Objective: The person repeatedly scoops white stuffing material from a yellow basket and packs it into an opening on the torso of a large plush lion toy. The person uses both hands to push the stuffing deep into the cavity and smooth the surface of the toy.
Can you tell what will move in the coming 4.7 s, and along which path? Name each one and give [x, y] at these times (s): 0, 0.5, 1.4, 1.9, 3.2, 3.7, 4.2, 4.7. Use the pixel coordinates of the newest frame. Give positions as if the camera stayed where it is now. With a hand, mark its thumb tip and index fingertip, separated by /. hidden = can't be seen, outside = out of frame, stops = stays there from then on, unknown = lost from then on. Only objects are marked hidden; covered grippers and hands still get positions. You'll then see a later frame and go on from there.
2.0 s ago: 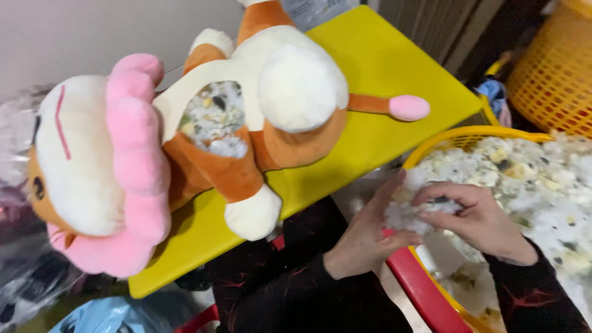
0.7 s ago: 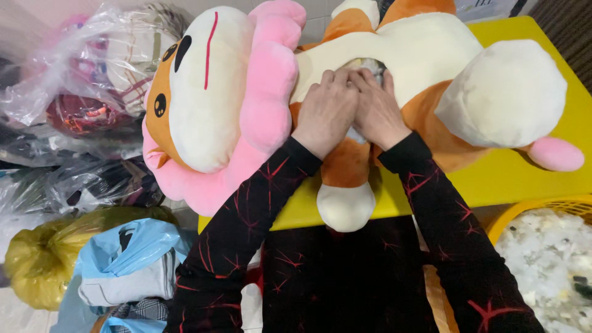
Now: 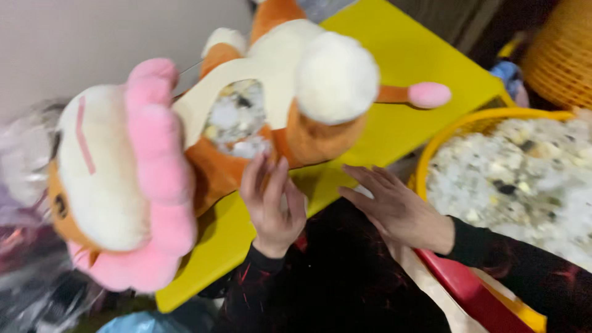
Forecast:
large plush lion with pink mane: [213, 139] [213, 139] [213, 139] [213, 139] [206, 123] [195, 132] [205, 126] [196, 127]
clump of white stuffing: hidden hidden [571, 193] [500, 200] [216, 111] [214, 108] [218, 101] [215, 99]
left hand: [284, 179]/[282, 160] [475, 230]/[505, 217] [564, 208]/[517, 168] [473, 221]/[468, 199] [229, 132]/[219, 130] [214, 154]/[212, 124] [247, 129]/[231, 101] [236, 122]/[235, 107]
right hand: [369, 205]/[344, 183] [579, 229]/outside [560, 211]/[582, 185] [488, 226]/[502, 195] [231, 114]/[229, 115] [236, 120]/[219, 75] [254, 119]/[234, 87] [275, 128]/[264, 101]

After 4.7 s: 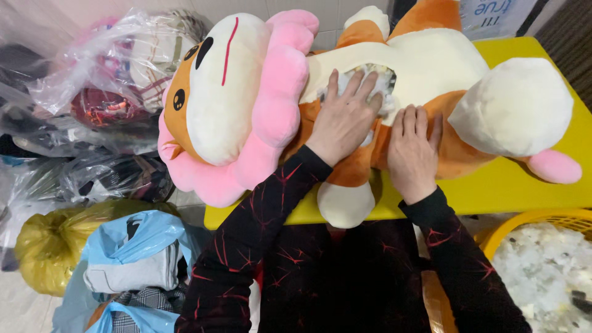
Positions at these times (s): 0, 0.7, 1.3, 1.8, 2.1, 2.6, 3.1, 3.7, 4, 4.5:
large plush lion with pink mane: [328, 104] [326, 108] [329, 114] [331, 113] [332, 111] [331, 113] [333, 114] [333, 108] [333, 106] [344, 114]
left hand: [367, 116]/[370, 102] [368, 131]/[376, 111] [342, 148]/[331, 133] [352, 155]/[338, 138] [371, 173]/[349, 136] [372, 185]/[358, 144] [358, 190]/[362, 161] [331, 121]/[320, 95] [333, 123]/[319, 93] [345, 144]/[346, 119]
right hand: [398, 140]/[404, 110] [403, 149]/[398, 135] [348, 138]/[341, 116] [352, 110]/[346, 96] [319, 102]/[319, 114] [323, 122]/[320, 116] [331, 136]/[343, 134] [347, 128]/[353, 139] [356, 129]/[356, 121] [393, 176]/[386, 140]

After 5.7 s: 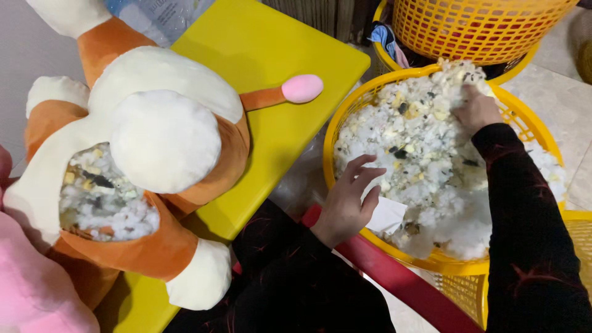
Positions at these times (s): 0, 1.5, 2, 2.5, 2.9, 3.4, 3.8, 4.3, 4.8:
large plush lion with pink mane: [74, 208] [33, 225] [69, 201] [72, 198] [52, 216] [59, 217] stops
clump of white stuffing: [464, 89] [40, 202] [84, 181] [87, 175] hidden hidden hidden hidden hidden
clump of white stuffing: hidden hidden hidden hidden hidden hidden [449, 214] [454, 195] [429, 181]
left hand: [377, 191]/[382, 172] [48, 230]/outside [128, 210]/[92, 191] [111, 215]/[85, 197] [116, 212]/[99, 181] [352, 234]/[352, 199] [379, 230]/[381, 199] [433, 219]/[431, 166] [416, 170]/[415, 162]
right hand: [449, 111]/[465, 87] [68, 204]/[27, 170] [114, 187]/[102, 181] [117, 167]/[122, 164] [249, 258]/[229, 233] [452, 198]/[461, 166] [451, 220]/[450, 195] [487, 197]/[487, 187] [446, 208]/[455, 157]

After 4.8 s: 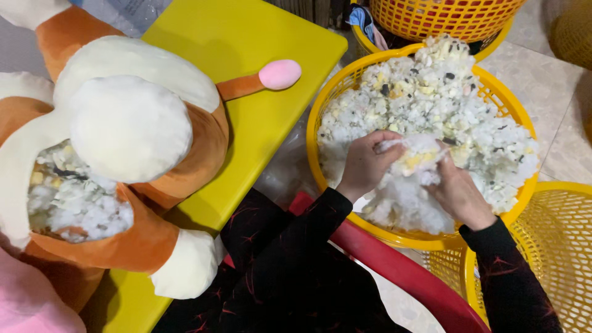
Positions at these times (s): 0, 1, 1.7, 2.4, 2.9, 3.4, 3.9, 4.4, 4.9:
large plush lion with pink mane: [46, 217] [46, 217] [46, 217] [42, 203] [29, 205] [78, 178] [69, 195] [84, 174] [94, 177]
clump of white stuffing: [414, 161] [395, 138] [54, 222] [40, 171] [45, 165] hidden hidden hidden hidden
left hand: [401, 150]/[400, 142] [353, 148]/[355, 133] [16, 237]/outside [5, 195]/outside [26, 187]/outside [47, 146]/outside [19, 161]/outside [1, 189]/outside [12, 158]/outside
right hand: [433, 186]/[438, 136] [430, 151]/[446, 102] [113, 220]/[78, 221] [73, 164]/[64, 161] [37, 136]/[4, 114] [81, 147]/[2, 76] [46, 136]/outside [75, 171]/[78, 171] [77, 152]/[73, 150]

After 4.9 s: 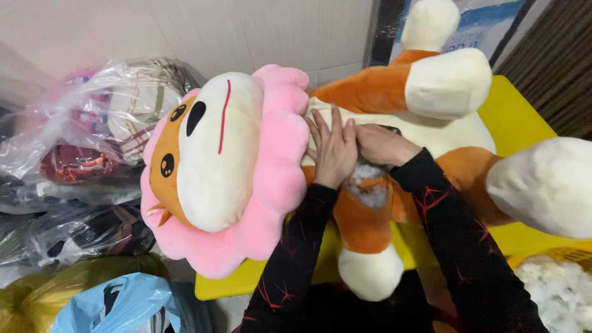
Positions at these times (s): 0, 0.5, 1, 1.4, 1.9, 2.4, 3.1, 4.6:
large plush lion with pink mane: [338, 162] [327, 168] [334, 170] [334, 170] [334, 170] [334, 170] [338, 179] [325, 153]
clump of white stuffing: hidden hidden hidden outside outside outside [374, 170] hidden
left hand: [350, 126]/[332, 108] [381, 110]/[385, 88] [417, 227]/[409, 202] outside outside outside [355, 173]/[357, 155] [386, 140]/[388, 130]
right hand: [357, 143]/[351, 138] [420, 220]/[395, 183] outside outside outside outside [391, 180]/[386, 142] outside/[487, 283]

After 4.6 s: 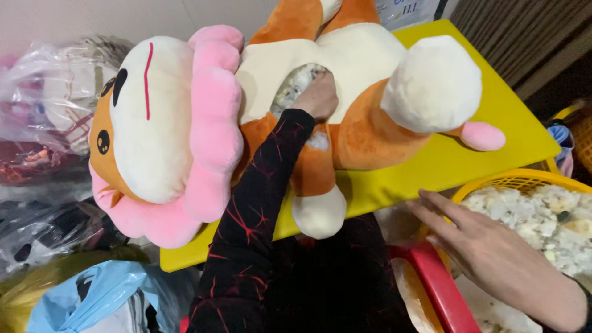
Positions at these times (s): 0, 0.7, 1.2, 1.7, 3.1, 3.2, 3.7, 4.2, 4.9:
large plush lion with pink mane: [279, 116] [268, 123] [268, 123] [268, 123] [268, 123] [268, 123] [268, 123] [275, 119] [280, 120]
clump of white stuffing: hidden hidden hidden [591, 257] outside outside [336, 137] [285, 90] [295, 95]
left hand: [333, 94]/[335, 84] [418, 223]/[433, 213] [533, 270]/[541, 261] [554, 277]/[556, 270] outside outside [314, 137]/[317, 120] [281, 129]/[278, 89] [285, 131]/[285, 122]
right hand: [449, 253]/[415, 205] outside outside [563, 278]/[565, 265] outside outside [365, 155]/[372, 154] [313, 105]/[307, 86] [338, 99]/[320, 85]

